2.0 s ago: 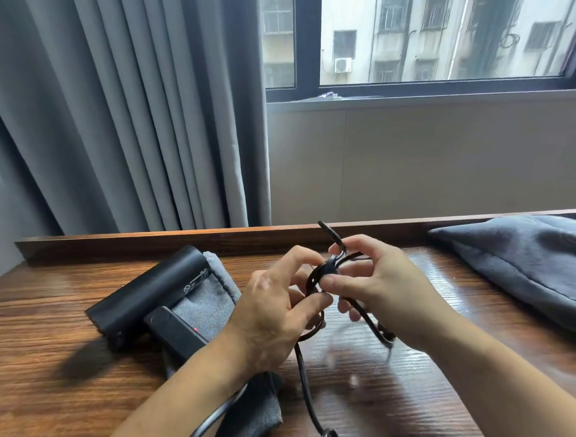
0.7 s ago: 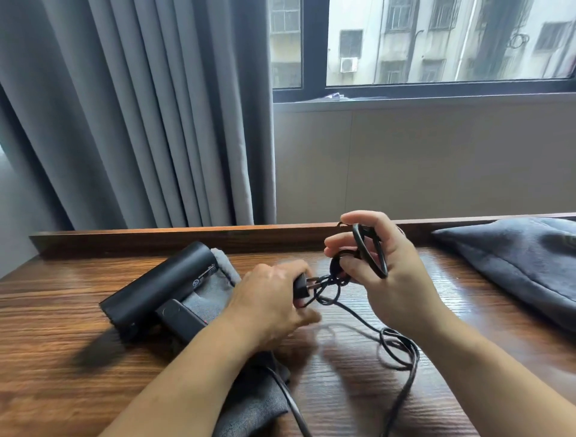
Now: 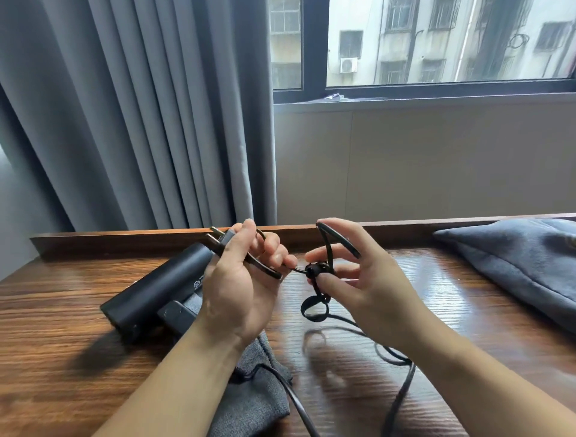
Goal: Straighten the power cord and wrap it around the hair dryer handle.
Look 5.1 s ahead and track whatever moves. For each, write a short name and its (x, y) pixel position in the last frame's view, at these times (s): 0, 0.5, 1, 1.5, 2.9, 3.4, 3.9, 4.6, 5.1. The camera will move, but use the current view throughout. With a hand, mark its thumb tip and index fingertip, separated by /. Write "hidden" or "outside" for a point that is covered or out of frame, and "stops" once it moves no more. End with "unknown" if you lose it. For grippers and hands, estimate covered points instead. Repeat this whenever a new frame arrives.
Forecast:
black power cord with plug: (318, 279) (315, 284) (320, 277) (300, 267) (330, 254) (355, 281) (376, 266) (350, 272) (351, 253)
left hand: (253, 219)/(253, 244) (270, 238)/(278, 240) (332, 302)/(307, 313) (306, 264)/(304, 285) (326, 280)/(320, 266) (343, 288)/(309, 307) (276, 239)/(277, 256) (329, 276)/(323, 248) (240, 236)/(227, 248)
right hand: (318, 274)/(318, 226) (315, 282)/(305, 226) (318, 274)/(315, 213) (337, 256)/(331, 235) (325, 262)/(333, 279) (347, 236)/(329, 253) (365, 227)/(368, 241) (333, 268)/(318, 246) (332, 267)/(336, 256)

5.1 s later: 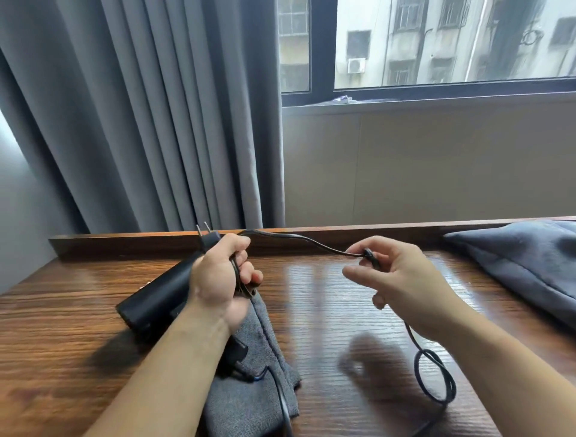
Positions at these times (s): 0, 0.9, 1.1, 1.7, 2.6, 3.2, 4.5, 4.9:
black power cord with plug: (360, 256) (345, 257) (340, 257) (324, 280) (325, 282) (313, 281) (295, 305) (292, 304)
left hand: (250, 239)/(237, 250) (297, 253)/(298, 259) (306, 248)/(302, 261) (326, 286)/(324, 277) (338, 284)/(323, 268) (328, 276)/(321, 263) (304, 264)/(287, 265) (319, 269)/(292, 274)
right hand: (341, 270)/(344, 259) (333, 268)/(335, 232) (329, 270)/(338, 252) (325, 288)/(326, 261) (324, 285)/(310, 261) (328, 276)/(324, 258) (333, 300)/(338, 285) (356, 270)/(352, 268)

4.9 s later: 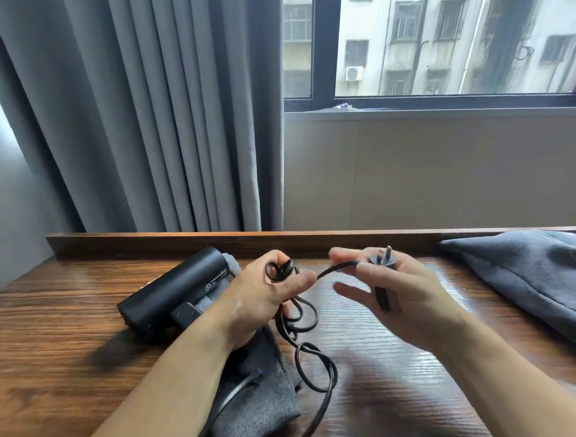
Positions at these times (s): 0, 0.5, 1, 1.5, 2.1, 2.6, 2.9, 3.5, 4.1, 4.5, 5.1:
black power cord with plug: (295, 306) (306, 318) (301, 308) (322, 282) (298, 288) (318, 238) (311, 246) (313, 270) (310, 245) (326, 250) (306, 288)
left hand: (322, 272)/(294, 277) (319, 317)/(307, 296) (313, 304)/(307, 283) (323, 309)/(315, 293) (317, 302)/(312, 271) (302, 274)/(291, 253) (221, 232)/(226, 254) (288, 245)/(283, 261) (266, 236)/(252, 263) (293, 276)/(290, 269) (296, 287)/(289, 279)
right hand: (360, 273)/(354, 271) (350, 254)/(375, 263) (332, 308)/(350, 307) (379, 231)/(381, 238) (323, 310)/(329, 289) (407, 245)/(419, 256) (416, 230)/(428, 251) (329, 265)/(357, 282) (402, 244)/(402, 244) (405, 236)/(398, 245) (371, 236)/(374, 247)

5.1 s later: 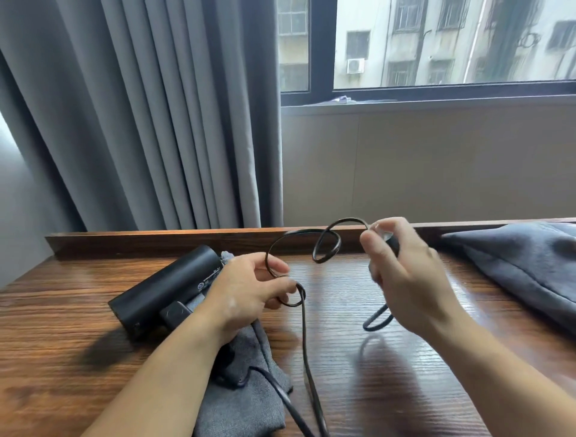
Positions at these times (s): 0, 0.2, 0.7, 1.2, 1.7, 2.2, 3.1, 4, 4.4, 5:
black power cord with plug: (301, 284) (297, 275) (295, 263) (309, 272) (317, 276) (327, 272) (332, 274) stops
left hand: (293, 283)/(285, 275) (284, 264)/(276, 260) (280, 263)/(291, 238) (305, 274)/(302, 242) (309, 261)/(313, 250) (323, 281)/(324, 249) (337, 287)/(324, 268) (297, 233)/(277, 269) (293, 239)/(274, 245) (278, 230)/(267, 272)
right hand: (366, 231)/(370, 242) (351, 246)/(368, 248) (328, 273)/(328, 261) (330, 269)/(338, 257) (321, 290)/(321, 283) (331, 273)/(322, 277) (325, 278)/(330, 300) (341, 258)/(357, 278) (342, 259)/(355, 283) (343, 259)/(355, 284)

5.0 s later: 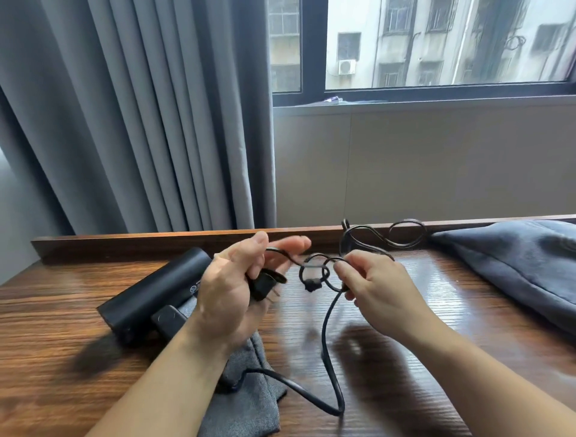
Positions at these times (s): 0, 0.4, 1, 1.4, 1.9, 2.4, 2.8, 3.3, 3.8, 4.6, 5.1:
black power cord with plug: (328, 273) (334, 276) (328, 277) (338, 286) (333, 281) (334, 279) (339, 286) (339, 283) (341, 291) (321, 286) (341, 279)
left hand: (271, 232)/(260, 274) (337, 311)/(314, 289) (265, 227)/(281, 256) (331, 302)/(324, 285) (269, 233)/(276, 256) (333, 293)/(308, 302) (293, 249)/(286, 253) (328, 284)/(299, 278) (322, 289)/(295, 280) (333, 303)/(318, 318) (287, 251)/(279, 278)
right hand: (337, 260)/(349, 284) (332, 258)/(348, 287) (336, 261)/(352, 288) (337, 257)/(349, 282) (337, 266)/(354, 290) (336, 258)/(347, 281) (348, 262)/(367, 288) (337, 254)/(355, 284) (340, 259)/(352, 286) (332, 254)/(341, 276) (341, 252)/(342, 274)

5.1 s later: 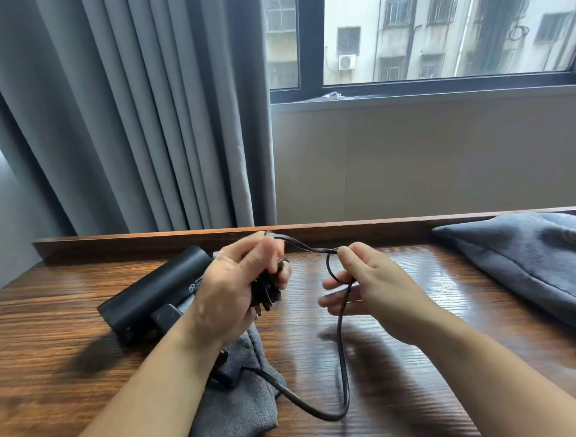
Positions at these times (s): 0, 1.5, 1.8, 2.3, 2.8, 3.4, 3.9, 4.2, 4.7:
black power cord with plug: (328, 275) (289, 252) (205, 285) (220, 317) (220, 317) (240, 309) (263, 280) stops
black folding hair dryer: (159, 296) (159, 296) (159, 296) (150, 308) (121, 329) (61, 369) (31, 355) (78, 371) (132, 399)
left hand: (281, 248)/(275, 275) (271, 309)/(259, 278) (228, 263)/(239, 267) (166, 274)/(149, 284) (144, 287)/(121, 314) (96, 322)/(97, 352) (83, 311)/(102, 310) (143, 302)/(147, 279) (175, 334)/(187, 279)
right hand: (339, 248)/(340, 270) (352, 270)/(366, 278) (325, 287)/(347, 295) (220, 361)/(237, 328) (186, 299)/(202, 283) (217, 252)/(217, 264) (178, 370)/(195, 300) (253, 359)/(249, 303) (283, 351)/(283, 281)

